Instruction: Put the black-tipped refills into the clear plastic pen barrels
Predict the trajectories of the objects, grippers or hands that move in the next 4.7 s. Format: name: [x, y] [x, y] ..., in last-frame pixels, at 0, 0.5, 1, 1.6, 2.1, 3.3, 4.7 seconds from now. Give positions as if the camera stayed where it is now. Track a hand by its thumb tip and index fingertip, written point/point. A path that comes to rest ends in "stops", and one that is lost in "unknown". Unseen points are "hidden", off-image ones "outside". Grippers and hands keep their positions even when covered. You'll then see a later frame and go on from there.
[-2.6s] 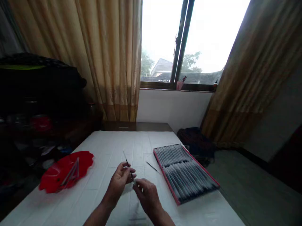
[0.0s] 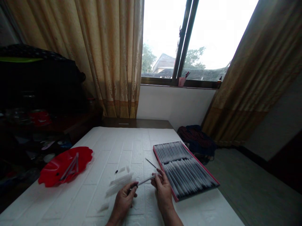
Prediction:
clear plastic pen barrel: [146, 180] [144, 182] [147, 181] [146, 180] [151, 182] [150, 183] [150, 191]
small black pen end plug: [136, 184] [135, 177] hidden hidden hidden hidden hidden
left hand: [138, 185]/[137, 183] [135, 179]/[135, 175] [149, 181]/[150, 180] [147, 180]/[150, 180] [144, 184]/[144, 174] [147, 190]/[149, 182] [149, 196]/[153, 190]
right hand: [156, 174]/[157, 170] [153, 175]/[154, 173] [153, 176]/[152, 172] [146, 184]/[144, 181] [158, 177]/[157, 174] [154, 179]/[155, 180] [152, 182]/[155, 196]

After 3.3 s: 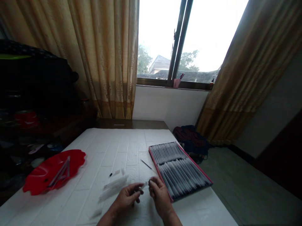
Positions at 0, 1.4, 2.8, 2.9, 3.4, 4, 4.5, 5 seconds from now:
clear plastic pen barrel: [145, 185] [146, 193] [146, 193] [146, 194] [146, 193] [146, 192] [141, 189] [142, 183]
left hand: [142, 192]/[144, 184] [144, 198]/[148, 192] [143, 199]/[147, 193] [143, 199]/[147, 193] [143, 200]/[147, 193] [143, 199]/[147, 192] [133, 191]/[132, 190] [115, 171]/[117, 170]
right hand: [149, 180]/[150, 182] [148, 184]/[151, 198] [149, 184]/[151, 199] [149, 184]/[152, 200] [149, 184]/[151, 198] [150, 185]/[150, 195] [150, 190]/[149, 190] [147, 190]/[144, 186]

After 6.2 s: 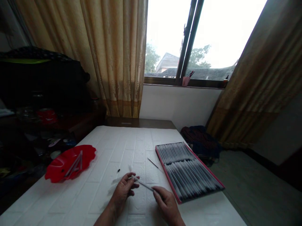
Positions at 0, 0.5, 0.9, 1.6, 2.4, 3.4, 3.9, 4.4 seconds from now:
clear plastic pen barrel: [145, 186] [145, 188] [144, 190] [140, 195] [198, 178] hidden hidden hidden
clear pen cap: [134, 178] [134, 181] [134, 186] [133, 194] hidden hidden hidden hidden
left hand: [136, 177]/[135, 175] [135, 180]/[134, 179] [138, 185]/[136, 184] [136, 193]/[135, 196] [135, 188]/[130, 195] [107, 205]/[108, 199] [108, 189]/[109, 186] [118, 186]/[122, 179]
right hand: [154, 191]/[150, 189] [154, 192]/[150, 190] [152, 195]/[149, 192] [148, 196]/[146, 200] [197, 176]/[195, 173] [149, 190]/[143, 188] [135, 180]/[133, 178] [135, 184]/[131, 183]

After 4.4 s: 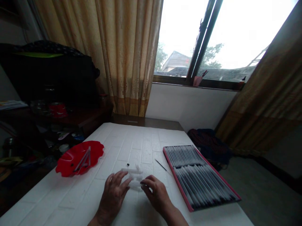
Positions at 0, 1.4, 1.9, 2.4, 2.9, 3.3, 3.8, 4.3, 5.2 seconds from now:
clear plastic pen barrel: [134, 180] [132, 181] [128, 179] [121, 172] [127, 174] [128, 176] [128, 176] [129, 176] [130, 181]
black-tipped pen refill: [161, 164] [147, 180] hidden hidden hidden hidden hidden hidden hidden
small black pen end plug: [128, 164] [128, 164] [128, 164] [128, 164] [135, 169] [134, 171] [135, 171] [136, 171] hidden
left hand: [126, 186]/[130, 179] [124, 188]/[128, 180] [123, 187]/[126, 178] [118, 180]/[120, 174] [121, 182]/[123, 176] [122, 183]/[124, 177] [122, 184]/[125, 177] [122, 184]/[125, 177] [124, 187]/[128, 181]
right hand: [144, 185]/[140, 183] [157, 180]/[150, 180] [137, 166]/[131, 162] [130, 166]/[127, 166] [135, 170]/[133, 169] [137, 174]/[133, 172] [137, 173]/[133, 171] [138, 173]/[134, 171] [138, 174]/[137, 181]

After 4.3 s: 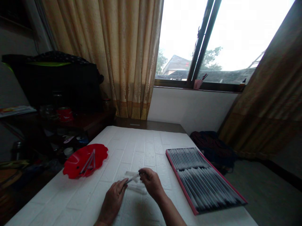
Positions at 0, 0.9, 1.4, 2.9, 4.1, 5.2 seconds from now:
clear plastic pen barrel: [133, 178] [135, 183] [138, 185] [139, 186] [159, 171] [153, 176]
left hand: [127, 185]/[129, 179] [129, 188]/[132, 183] [131, 191]/[134, 186] [131, 191]/[134, 186] [142, 168]/[137, 170] [141, 173]/[142, 173]
right hand: [142, 175]/[138, 173] [142, 176]/[141, 183] [145, 184]/[143, 180] [147, 185]/[145, 187] [169, 175]/[165, 178] [166, 178]/[161, 179]

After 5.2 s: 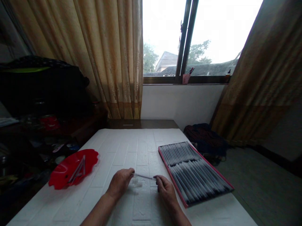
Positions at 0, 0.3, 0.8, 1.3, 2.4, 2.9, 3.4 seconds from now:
clear plastic pen barrel: [144, 176] [142, 193] [143, 196] [148, 190] hidden hidden hidden
clear pen cap: [134, 173] [132, 191] [134, 193] [140, 186] hidden hidden hidden
left hand: [132, 174]/[134, 174] [130, 192]/[133, 189] [131, 197]/[136, 195] [132, 187]/[136, 183] [126, 174]/[123, 172] [135, 175]/[139, 172] [125, 170]/[129, 165]
right hand: [157, 177]/[153, 178] [153, 197]/[149, 196] [155, 199]/[154, 206] [157, 194]/[152, 192] [166, 209]/[163, 210] [167, 207]/[163, 207] [178, 196]/[174, 187]

